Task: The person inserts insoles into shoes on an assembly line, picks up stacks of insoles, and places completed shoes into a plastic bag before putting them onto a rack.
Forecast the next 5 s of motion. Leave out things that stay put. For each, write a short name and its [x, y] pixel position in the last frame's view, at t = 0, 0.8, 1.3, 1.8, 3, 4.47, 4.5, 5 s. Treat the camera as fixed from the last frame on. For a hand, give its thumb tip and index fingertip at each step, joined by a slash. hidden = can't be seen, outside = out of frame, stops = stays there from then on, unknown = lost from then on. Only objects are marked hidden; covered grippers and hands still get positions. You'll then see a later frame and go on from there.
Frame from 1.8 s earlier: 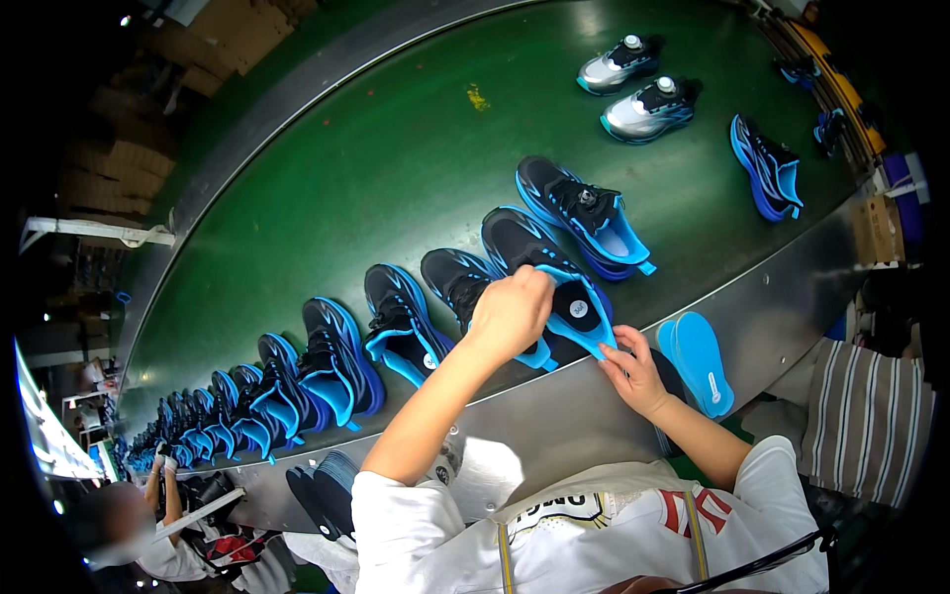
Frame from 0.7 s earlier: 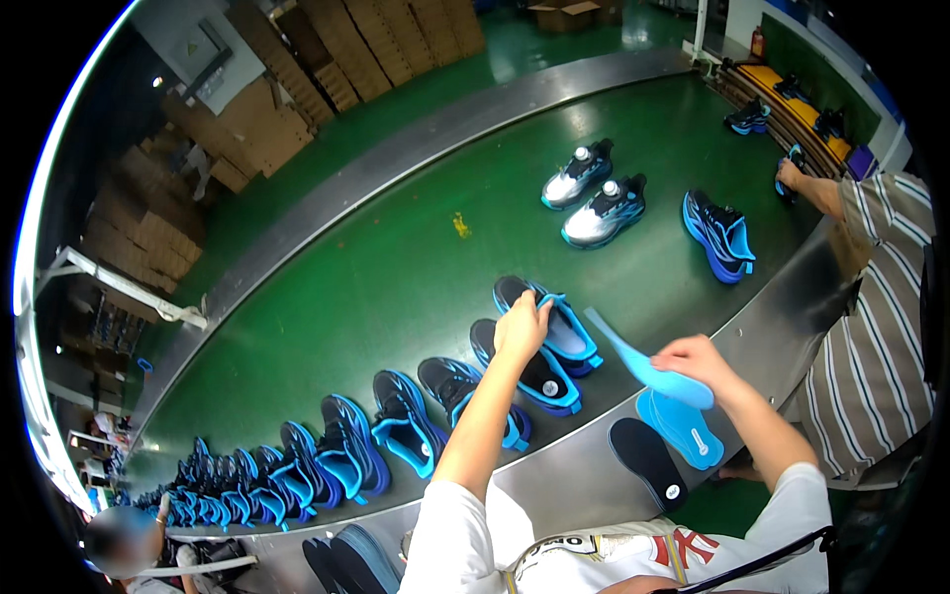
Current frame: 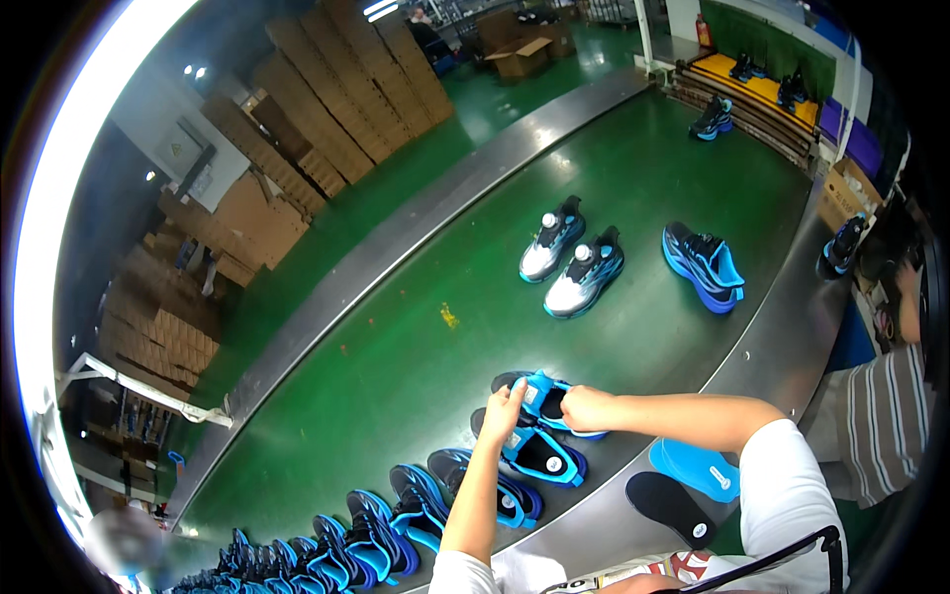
black and blue sneaker: [546, 401] [547, 402] [547, 404] [553, 402] [547, 401] [547, 403] [547, 405] [534, 437]
left hand: [524, 381]/[522, 393] [532, 379]/[525, 394] [531, 378]/[523, 398] [530, 380]/[519, 390] [522, 396]/[515, 396] [468, 399]/[472, 408] [444, 412]/[452, 422] [527, 568]/[520, 573]
right hand: [568, 417]/[572, 417] [567, 406]/[572, 404] [586, 413]/[587, 409] [594, 415]/[589, 409] [593, 425]/[597, 421] [590, 423]/[595, 418] [589, 423]/[594, 418] [570, 438]/[558, 424]

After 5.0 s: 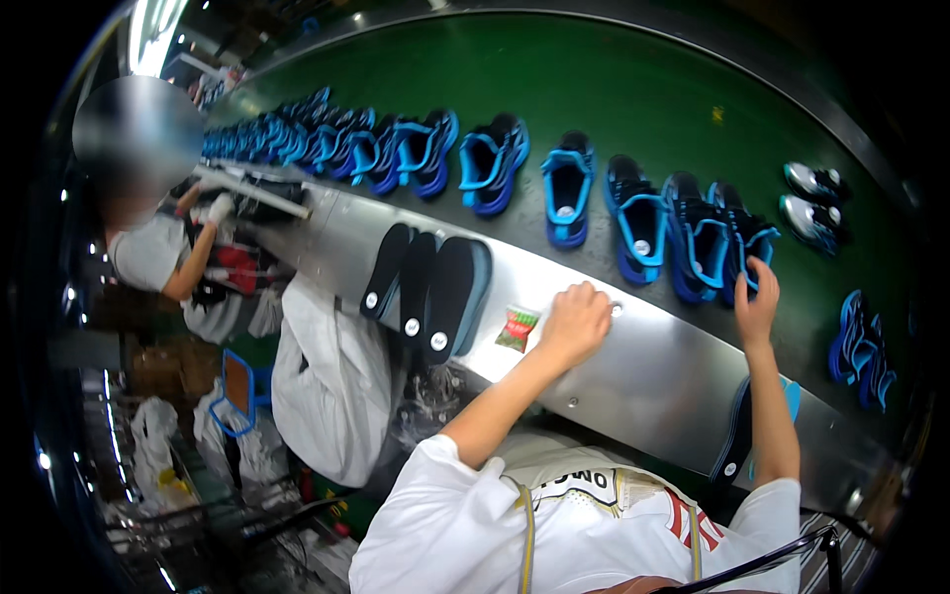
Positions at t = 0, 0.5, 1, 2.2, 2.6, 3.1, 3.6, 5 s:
black and blue sneaker: [742, 241] [739, 270] [739, 270] [739, 270] [739, 270] [739, 270] [739, 270] hidden
clear bag of light blue insoles: hidden [512, 375] [512, 375] [512, 375] [531, 376] [486, 449] outside outside
left hand: [610, 311]/[599, 309] [639, 357]/[638, 329] [665, 443]/[661, 426] [500, 404]/[467, 388] [556, 413]/[560, 407] [542, 482]/[545, 476] outside unknown
right hand: [738, 276]/[747, 258] [590, 383]/[608, 340] [623, 434]/[642, 394] [648, 457]/[674, 431] [648, 458]/[675, 439] [563, 498]/[575, 465] [411, 587]/[432, 580] unknown

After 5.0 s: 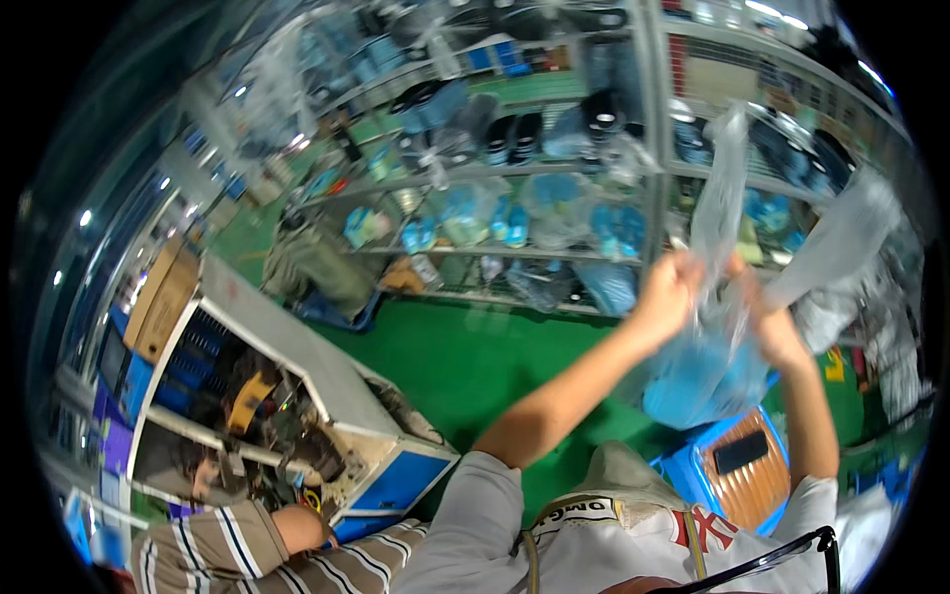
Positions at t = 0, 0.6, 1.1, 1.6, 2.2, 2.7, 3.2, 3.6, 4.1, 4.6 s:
clear bag of light blue insoles: [705, 364] [513, 313] [404, 284] [378, 224] hidden hidden hidden hidden hidden hidden
clear plastic bag for dark insoles: hidden hidden hidden hidden hidden hidden [301, 39] [301, 39] [291, 41] [262, 70]
stack of black and grey-blue insoles: hidden hidden hidden hidden hidden hidden hidden [301, 44] [295, 51] [270, 73]
left hand: [700, 268]/[703, 263] [508, 312]/[502, 309] [424, 287]/[407, 290] [375, 216]/[382, 219] [432, 184]/[435, 189] [435, 202]/[434, 203] [365, 208]/[376, 210] [262, 87]/[260, 84] [269, 50]/[270, 45] [232, 70]/[239, 56]
right hand: [742, 281]/[727, 254] [507, 302]/[500, 310] [413, 270]/[407, 277] [406, 246]/[404, 234] [464, 290]/[475, 289] [457, 310]/[468, 315] [433, 175]/[440, 174] [385, 117]/[379, 105] [317, 86]/[304, 72] [276, 86]/[278, 40]

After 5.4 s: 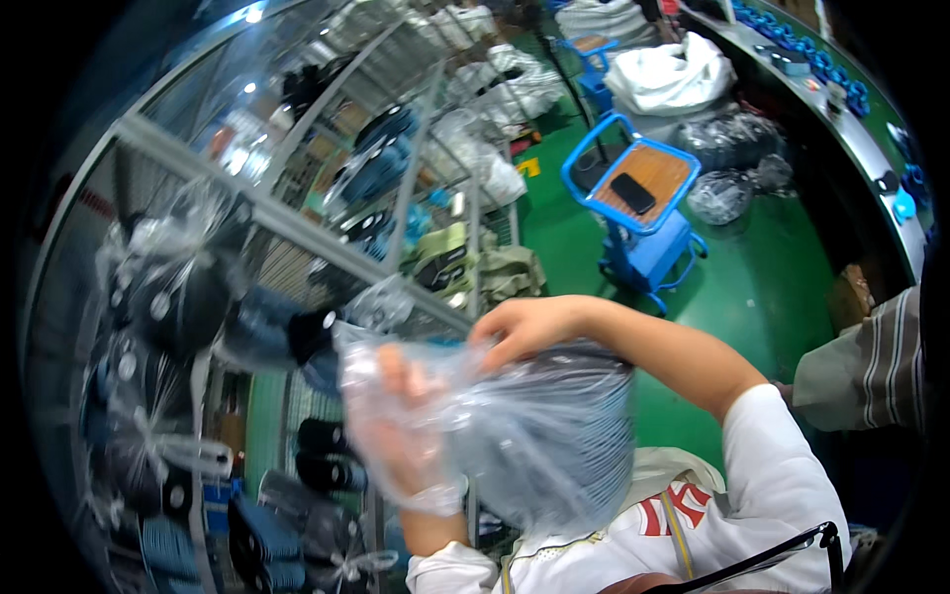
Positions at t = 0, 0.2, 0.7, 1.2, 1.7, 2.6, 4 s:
clear plastic bag for dark insoles: [512, 431] [607, 307] [639, 136] [638, 104] [639, 103] [643, 125] [651, 156]
stack of black and grey-blue insoles: [549, 431] [629, 319] [643, 137] [633, 109] [632, 100] stops
left hand: [346, 376]/[377, 382] [547, 236]/[570, 247] [633, 146]/[635, 136] [672, 125]/[660, 129] [659, 116]/[654, 117] [669, 134]/[665, 140] [630, 152]/[639, 159]
right hand: [487, 371]/[477, 364] [611, 255]/[601, 244] [639, 98]/[639, 101] [644, 83]/[640, 81] [659, 131]/[652, 135] [641, 151]/[639, 132] [652, 140]/[649, 155]

